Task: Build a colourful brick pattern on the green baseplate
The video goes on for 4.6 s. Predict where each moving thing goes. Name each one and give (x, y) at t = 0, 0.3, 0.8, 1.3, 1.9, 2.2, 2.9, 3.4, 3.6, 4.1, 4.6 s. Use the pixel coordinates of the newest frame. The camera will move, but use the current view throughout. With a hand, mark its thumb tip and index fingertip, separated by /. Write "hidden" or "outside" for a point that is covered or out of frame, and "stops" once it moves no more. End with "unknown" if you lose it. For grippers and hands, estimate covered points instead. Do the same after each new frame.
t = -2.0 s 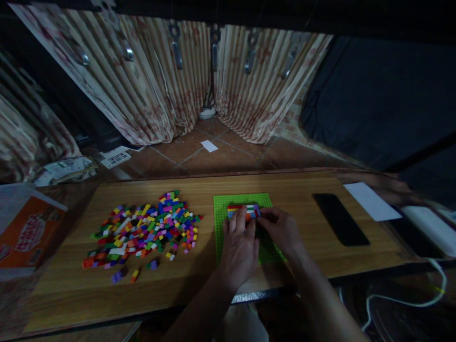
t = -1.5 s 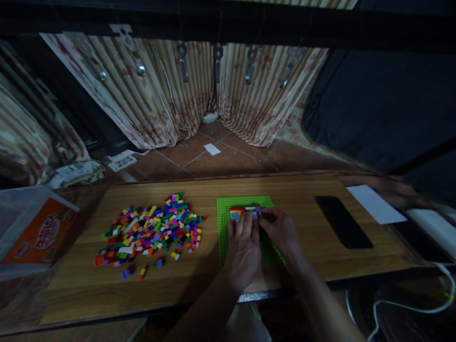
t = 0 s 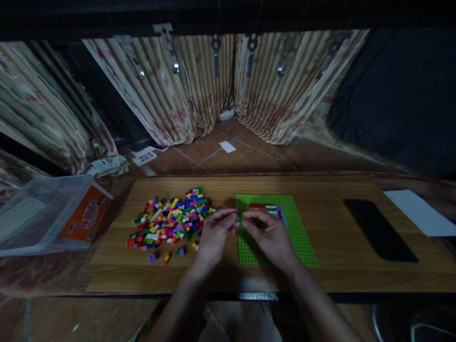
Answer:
small dark green brick: (239, 218) (241, 220) (241, 221) (282, 212) hidden hidden hidden (279, 213) (276, 216) (276, 216) hidden
left hand: (238, 215)/(237, 212) (241, 218)/(238, 215) (243, 221)/(239, 220) (222, 222)/(228, 223) (231, 221)/(236, 224) (235, 223)/(242, 226) (236, 225)/(243, 223) (234, 222)/(240, 224) (234, 222)/(240, 225) (234, 222)/(239, 227) (224, 218)/(230, 217)
right hand: (244, 222)/(242, 217) (240, 225)/(240, 220) (245, 222)/(238, 222) (284, 214)/(280, 210) (280, 221)/(270, 220) (278, 220)/(269, 219) (279, 222)/(273, 218) (282, 216)/(283, 215) (277, 218)/(280, 216) (277, 217)/(280, 217) (294, 203)/(293, 207)

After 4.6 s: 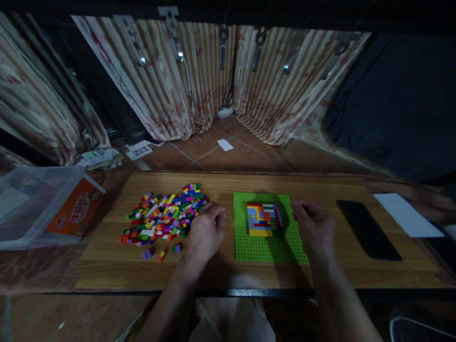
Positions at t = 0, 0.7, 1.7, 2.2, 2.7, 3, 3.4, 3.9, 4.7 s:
small violet brick: hidden hidden (208, 218) (216, 216) (263, 207) (266, 214) stops
left hand: (222, 215)/(228, 214) (184, 209)/(191, 204) (194, 215)/(201, 211) (216, 219)/(219, 221) (217, 217)/(222, 216) (220, 222)/(226, 227) (220, 223)/(226, 227) (220, 223)/(226, 227) (219, 224)/(226, 221)
right hand: (291, 203)/(290, 206) (222, 217)/(217, 211) (210, 216)/(211, 219) (216, 220)/(216, 220) (270, 209)/(265, 205) (270, 217)/(267, 215) (265, 219)/(262, 216) (265, 218)/(263, 217) (266, 215)/(267, 214)

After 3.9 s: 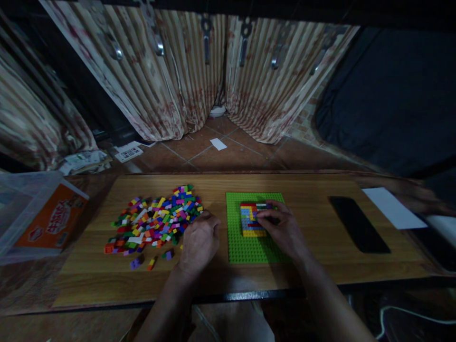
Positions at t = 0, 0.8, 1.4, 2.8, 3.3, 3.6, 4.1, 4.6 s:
small purple brick: hidden hidden (231, 222) hidden hidden (257, 213) hidden hidden
left hand: (213, 226)/(219, 229) (212, 227)/(219, 224) (230, 225)/(233, 207) (251, 219)/(261, 214) (252, 219)/(260, 211) (254, 215)/(260, 204) (250, 215)/(252, 203) (251, 215)/(255, 208)
right hand: (259, 219)/(258, 217) (260, 216)/(261, 214) (268, 206)/(265, 206) (273, 209)/(269, 205) (271, 210)/(269, 205) (267, 213)/(260, 208) (256, 215)/(251, 214) (262, 213)/(257, 211)

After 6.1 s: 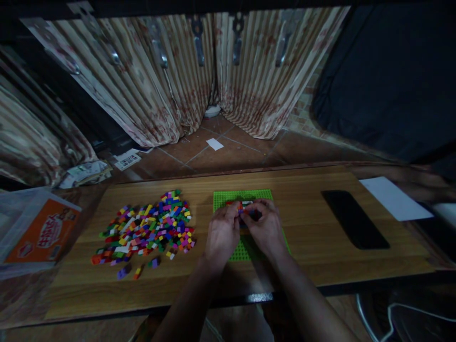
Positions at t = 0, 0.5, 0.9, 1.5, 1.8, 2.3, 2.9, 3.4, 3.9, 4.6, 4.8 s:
small lime green brick: hidden hidden hidden hidden hidden hidden hidden hidden (204, 227) (207, 227) (217, 218)
left hand: (235, 219)/(241, 204) (234, 219)/(240, 205) (221, 220)/(224, 204) (204, 226)/(209, 210) (164, 217)/(168, 203) (165, 202)/(164, 192) (168, 207)/(174, 198) (160, 205)/(166, 200) (199, 218)/(202, 226) (203, 226)/(203, 228) (201, 222)/(202, 222)
right hand: (244, 213)/(245, 211) (245, 212)/(247, 205) (261, 203)/(258, 198) (254, 206)/(256, 204) (247, 207)/(248, 205) (245, 206)/(249, 211) (244, 207)/(247, 208) (241, 202)/(243, 199) (200, 233)/(200, 226) (203, 235)/(202, 228) (215, 223)/(217, 216)

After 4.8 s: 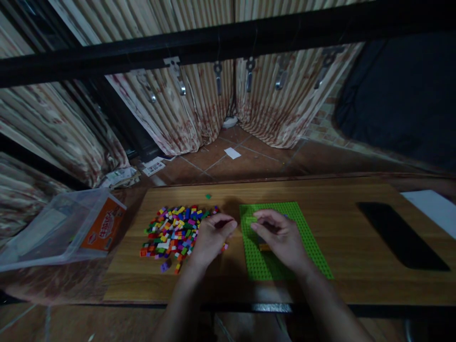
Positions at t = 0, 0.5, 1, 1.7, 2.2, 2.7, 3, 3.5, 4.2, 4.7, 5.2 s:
small lime green brick: (254, 220) (257, 221) (261, 225) (264, 226) (266, 226) hidden hidden hidden hidden hidden hidden
left hand: (237, 223)/(236, 224) (229, 232)/(233, 234) (255, 231)/(256, 223) (256, 230)/(260, 224) (259, 226)/(260, 222) (258, 226)/(259, 221) (259, 226)/(258, 221) (207, 195)/(207, 189) (207, 209)/(212, 210) (176, 220)/(185, 207) (181, 220)/(187, 210)
right hand: (253, 225)/(253, 218) (263, 232)/(259, 228) (266, 231)/(261, 226) (269, 229)/(263, 224) (271, 224)/(271, 210) (271, 224)/(271, 210) (270, 224)/(272, 210) (276, 217)/(278, 211) stops

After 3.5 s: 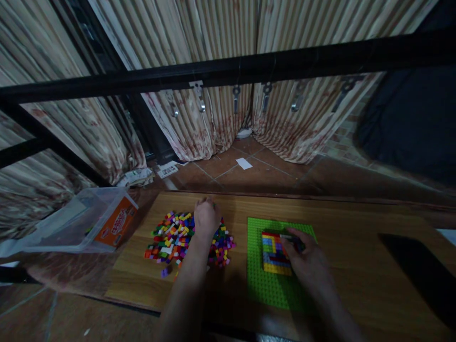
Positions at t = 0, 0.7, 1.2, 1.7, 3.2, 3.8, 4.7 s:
blue brick: hidden hidden hidden hidden (237, 231) (236, 232) (245, 235)
left hand: (214, 205)/(215, 199) (213, 220)/(218, 221) (183, 226)/(192, 214) (187, 227)/(194, 217) (237, 231)/(238, 236) (234, 228)/(234, 222) (242, 234)/(241, 232)
right hand: (284, 238)/(287, 230) (284, 239)/(286, 234) (280, 238)/(283, 234) (283, 236)/(284, 231) (250, 249)/(247, 248) (235, 258)/(230, 257) (244, 253)/(239, 256)

